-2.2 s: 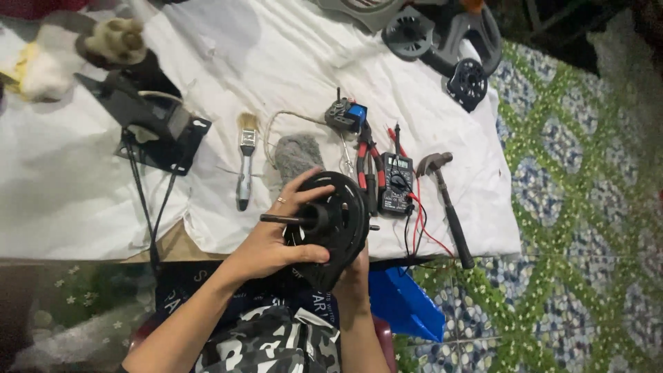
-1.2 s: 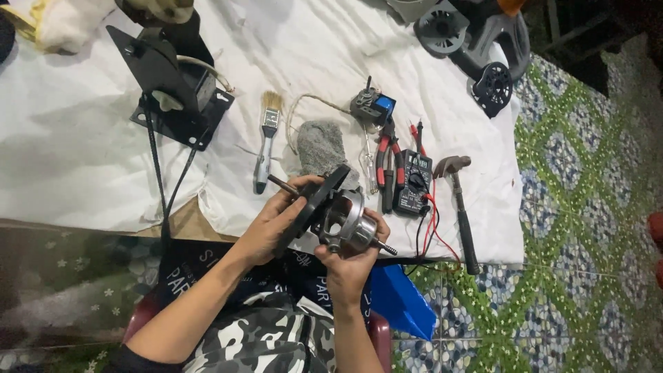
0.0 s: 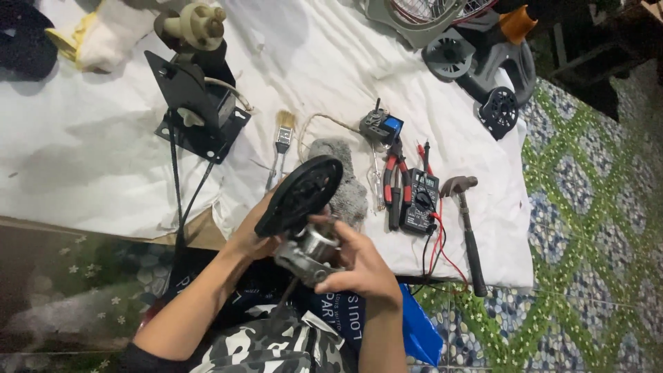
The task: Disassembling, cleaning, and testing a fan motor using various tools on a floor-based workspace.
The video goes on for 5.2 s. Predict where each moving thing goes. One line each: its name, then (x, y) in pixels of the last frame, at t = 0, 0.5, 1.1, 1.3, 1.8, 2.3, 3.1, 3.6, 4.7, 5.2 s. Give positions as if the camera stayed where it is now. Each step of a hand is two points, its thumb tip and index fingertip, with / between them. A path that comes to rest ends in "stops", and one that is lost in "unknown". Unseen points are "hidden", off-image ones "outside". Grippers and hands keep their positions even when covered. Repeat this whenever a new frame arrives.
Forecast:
black round plastic motor cover: (300, 195) (317, 228) (328, 230) (324, 228) (284, 170) (314, 205) (360, 226) (366, 228) (317, 191) (325, 168)
metal motor rotor with shaft and housing: (310, 252) (332, 260) (340, 260) (338, 255) (347, 276) (411, 236) (329, 214) (380, 236) (394, 232) (400, 241)
left hand: (298, 207)/(318, 183) (315, 228)/(339, 203) (329, 231)/(346, 211) (323, 218)/(342, 206) (304, 196)/(319, 182) (310, 219)/(321, 197) (350, 236)/(350, 206) (376, 247)/(367, 216) (312, 192)/(305, 169) (345, 242)/(350, 172)
right hand: (312, 294)/(311, 219) (342, 255)/(327, 213) (344, 248)/(330, 202) (348, 250)/(335, 201) (364, 269)/(351, 215) (390, 257)/(449, 226) (380, 245)/(393, 211) (381, 238)/(373, 218) (414, 250)/(400, 214) (375, 266)/(424, 234)

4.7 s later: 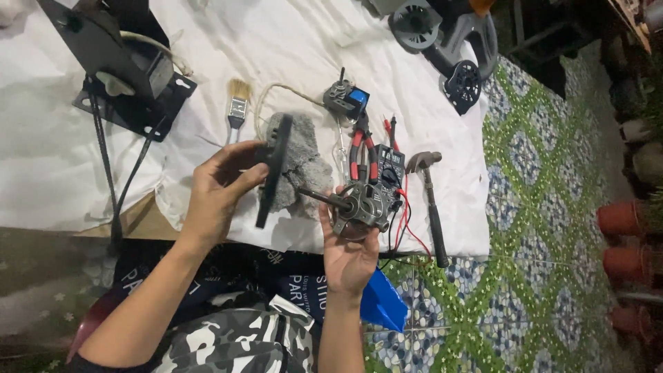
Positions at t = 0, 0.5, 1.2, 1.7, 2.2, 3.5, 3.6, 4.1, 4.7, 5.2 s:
black round plastic motor cover: (276, 169) (284, 143) (284, 143) (284, 143) (284, 143) (287, 139) (290, 139) (285, 198) (276, 219) (316, 218)
metal motor rotor with shaft and housing: (359, 210) (366, 221) (312, 232) (316, 235) (311, 232) (391, 230) (400, 231) (389, 254) (358, 226) (348, 218)
left hand: (270, 170)/(261, 144) (307, 226)/(311, 147) (304, 265)/(325, 203) (306, 290)/(320, 204) (298, 268)/(305, 205) (302, 189)/(296, 92) (303, 179)/(300, 93) (238, 175)/(308, 154) (263, 186)/(300, 185) (300, 227)/(313, 192)
right hand: (380, 229)/(366, 191) (339, 248)/(390, 213) (319, 255)/(332, 220) (320, 247)/(336, 219) (311, 251)/(335, 217) (389, 253)/(411, 208) (401, 255)/(420, 213) (351, 291)/(424, 247) (338, 250)/(390, 212) (324, 240)/(375, 205)

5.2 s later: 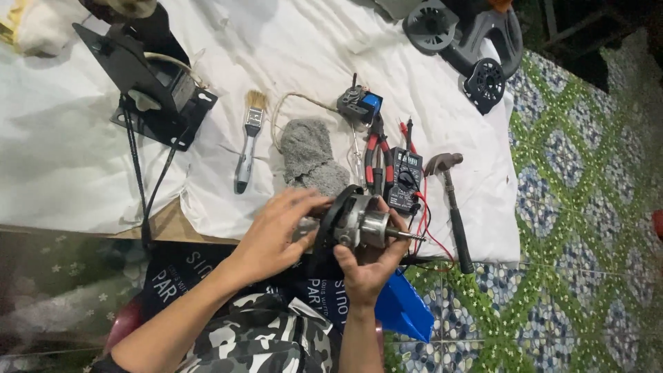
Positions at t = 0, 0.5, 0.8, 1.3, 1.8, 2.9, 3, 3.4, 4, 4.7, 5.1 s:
black round plastic motor cover: (334, 226) (318, 243) (326, 245) (325, 247) (307, 257) (314, 241) (314, 242) (300, 236) (289, 228) (311, 111) (297, 115)
metal motor rotor with shaft and housing: (365, 226) (349, 229) (352, 227) (345, 236) (329, 254) (341, 232) (343, 233) (336, 232) (339, 228) (425, 230) (456, 224)
left hand: (318, 235)/(330, 201) (309, 242)/(322, 211) (316, 253)/(321, 204) (316, 252)/(319, 195) (293, 269)/(310, 204) (309, 245)/(313, 200) (308, 253)/(315, 201) (293, 256)/(304, 204) (301, 283)/(310, 190) (338, 87)/(317, 63) (437, 124)/(429, 99)
right hand: (341, 247)/(391, 212) (336, 255)/(375, 208) (348, 252)/(372, 207) (329, 279)/(369, 215) (318, 302)/(357, 245) (334, 260)/(356, 220) (339, 258)/(356, 219) (324, 261)/(352, 218) (326, 252)/(361, 218) (429, 246)/(437, 230) (455, 236)/(465, 230)

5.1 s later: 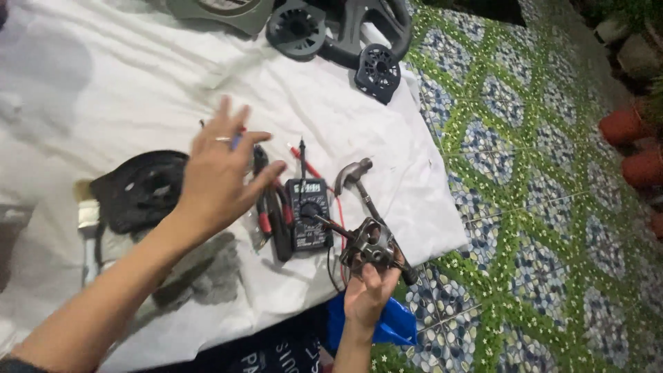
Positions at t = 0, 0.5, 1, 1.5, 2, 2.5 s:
metal motor rotor with shaft and housing: (369, 247) (356, 236) (374, 226) (382, 245) (284, 303) (215, 349)
black slotted plastic motor cover: (377, 72) (377, 72) (399, 64) (244, 102) (171, 306) outside
left hand: (282, 164)/(262, 136) (359, 90)/(365, 64) (389, 89)/(389, 60) (158, 108)/(251, 113) outside/(157, 282) outside
right hand: (366, 267)/(384, 244) (347, 248)/(375, 230) (362, 233)/(392, 225) (371, 268)/(400, 242) (276, 346)/(317, 274) outside/(243, 309)

